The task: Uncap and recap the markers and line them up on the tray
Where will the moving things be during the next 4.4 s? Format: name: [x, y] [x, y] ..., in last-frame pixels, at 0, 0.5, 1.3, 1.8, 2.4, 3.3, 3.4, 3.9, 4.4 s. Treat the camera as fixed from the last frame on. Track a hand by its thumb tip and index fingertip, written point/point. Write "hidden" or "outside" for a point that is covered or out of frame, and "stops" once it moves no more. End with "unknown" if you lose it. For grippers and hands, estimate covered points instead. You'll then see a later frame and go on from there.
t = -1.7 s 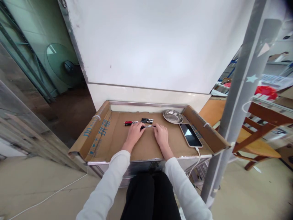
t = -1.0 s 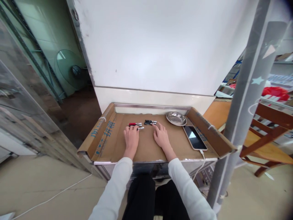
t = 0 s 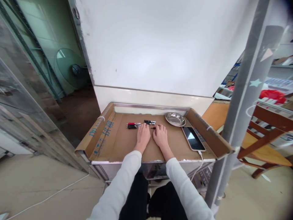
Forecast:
black marker: [150, 123] [150, 123] [150, 123] [150, 124] [150, 125] [152, 129] [153, 131] [152, 130] [147, 128]
left hand: [148, 129]/[149, 127] [149, 129]/[148, 127] [150, 129]/[150, 129] [151, 129]/[152, 129] [152, 127]/[152, 128] [151, 130]/[152, 126] [153, 132]/[151, 129] [152, 132]/[152, 131] [148, 130]/[148, 128]
right hand: [156, 131]/[155, 128] [156, 131]/[155, 129] [155, 131]/[155, 130] [155, 129]/[153, 129] [154, 130]/[151, 128] [159, 129]/[156, 129] [160, 130]/[158, 129] [159, 130]/[157, 129] [155, 134]/[152, 122]

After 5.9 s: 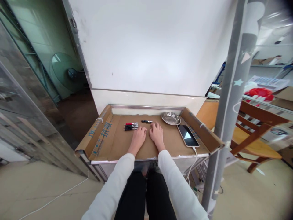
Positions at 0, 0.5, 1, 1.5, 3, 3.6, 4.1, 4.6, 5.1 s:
black marker: [146, 122] [146, 122] [146, 122] [146, 121] [147, 122] [146, 129] [141, 128] [132, 132] [130, 132]
left hand: [144, 132]/[147, 132] [144, 126]/[146, 124] [142, 126]/[144, 125] [143, 126]/[144, 125] [147, 126]/[150, 120] [144, 130]/[146, 129] [142, 129]/[144, 128] [133, 133]/[136, 131] [143, 136]/[146, 136]
right hand: [152, 129]/[152, 125] [152, 129]/[150, 124] [152, 129]/[151, 122] [152, 128]/[152, 126] [156, 126]/[155, 125] [152, 129]/[150, 129] [148, 133]/[145, 124] [151, 132]/[148, 128] [151, 133]/[147, 131]

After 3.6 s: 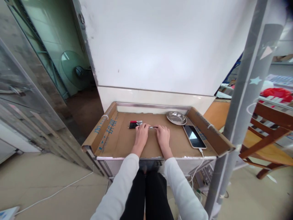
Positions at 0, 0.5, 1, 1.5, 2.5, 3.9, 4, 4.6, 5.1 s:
black marker: [151, 127] [146, 126] [136, 130] [135, 130] [147, 129] [151, 123] [151, 123] [152, 122] [151, 119]
left hand: [148, 128]/[150, 128] [146, 127]/[149, 126] [138, 131]/[141, 129] [148, 134]/[151, 135] [144, 132]/[145, 130] [148, 126]/[151, 125] [147, 125]/[150, 124] [150, 126]/[150, 125] [148, 123]/[150, 120]
right hand: [156, 128]/[154, 128] [152, 132]/[149, 122] [155, 131]/[153, 126] [155, 131]/[152, 129] [154, 126]/[151, 125] [158, 120]/[157, 119] [155, 123]/[152, 122] [154, 126]/[153, 126] [155, 124]/[155, 120]

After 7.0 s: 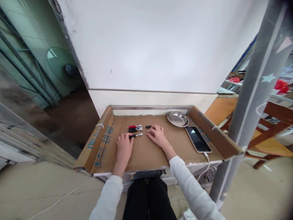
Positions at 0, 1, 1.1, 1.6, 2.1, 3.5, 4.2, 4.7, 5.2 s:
black marker: [135, 131] [135, 131] [135, 131] [135, 131] [135, 131] [135, 131] [138, 132] [149, 135] [153, 130]
black marker: [136, 136] [155, 127] [155, 127] [152, 131] [150, 130] [152, 129] stops
left hand: [132, 139]/[131, 136] [158, 127]/[159, 123] [157, 123]/[158, 120] [149, 131]/[149, 128] [147, 131]/[149, 131] [146, 131]/[147, 130] [140, 133]/[139, 132] [153, 135]/[151, 132] [151, 133]/[151, 126]
right hand: [148, 134]/[148, 133] [157, 127]/[155, 127] [157, 127]/[156, 126] [161, 128]/[160, 124] [154, 135]/[149, 131] [159, 132]/[156, 130] [158, 132]/[154, 131] [155, 131]/[153, 129] [158, 129]/[156, 127]

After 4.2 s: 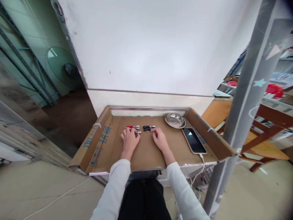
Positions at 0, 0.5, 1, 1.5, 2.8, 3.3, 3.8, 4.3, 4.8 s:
black marker: [135, 133] [145, 135] [149, 131] [148, 130] [148, 136] [150, 134] stops
left hand: [137, 134]/[136, 133] [149, 136]/[148, 132] [148, 134]/[148, 127] [142, 130]/[141, 126] [148, 137]/[150, 137] [146, 136]/[148, 136] [146, 135]/[149, 135] [135, 132]/[136, 129] [138, 131]/[137, 131]

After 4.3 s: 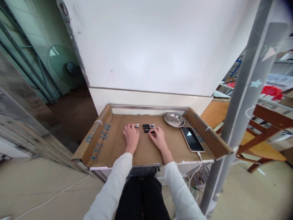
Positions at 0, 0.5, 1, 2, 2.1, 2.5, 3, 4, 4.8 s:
black marker: [134, 126] [135, 128] [147, 134] [152, 132] [152, 132] [150, 131] [150, 138] [149, 134] [151, 135]
left hand: [135, 130]/[136, 127] [138, 129]/[137, 129] [151, 136]/[152, 133] [149, 134]/[151, 131] [149, 135]/[150, 132] [146, 133]/[147, 131] [148, 140]/[148, 138] [147, 135]/[148, 133] [147, 137]/[149, 136]
right hand: [150, 133]/[150, 132] [152, 131]/[151, 132] [154, 130]/[150, 130] [159, 131]/[156, 131] [160, 131]/[157, 131] [159, 132]/[160, 130] [155, 133]/[156, 132] [162, 131]/[161, 130] [159, 132]/[159, 132]

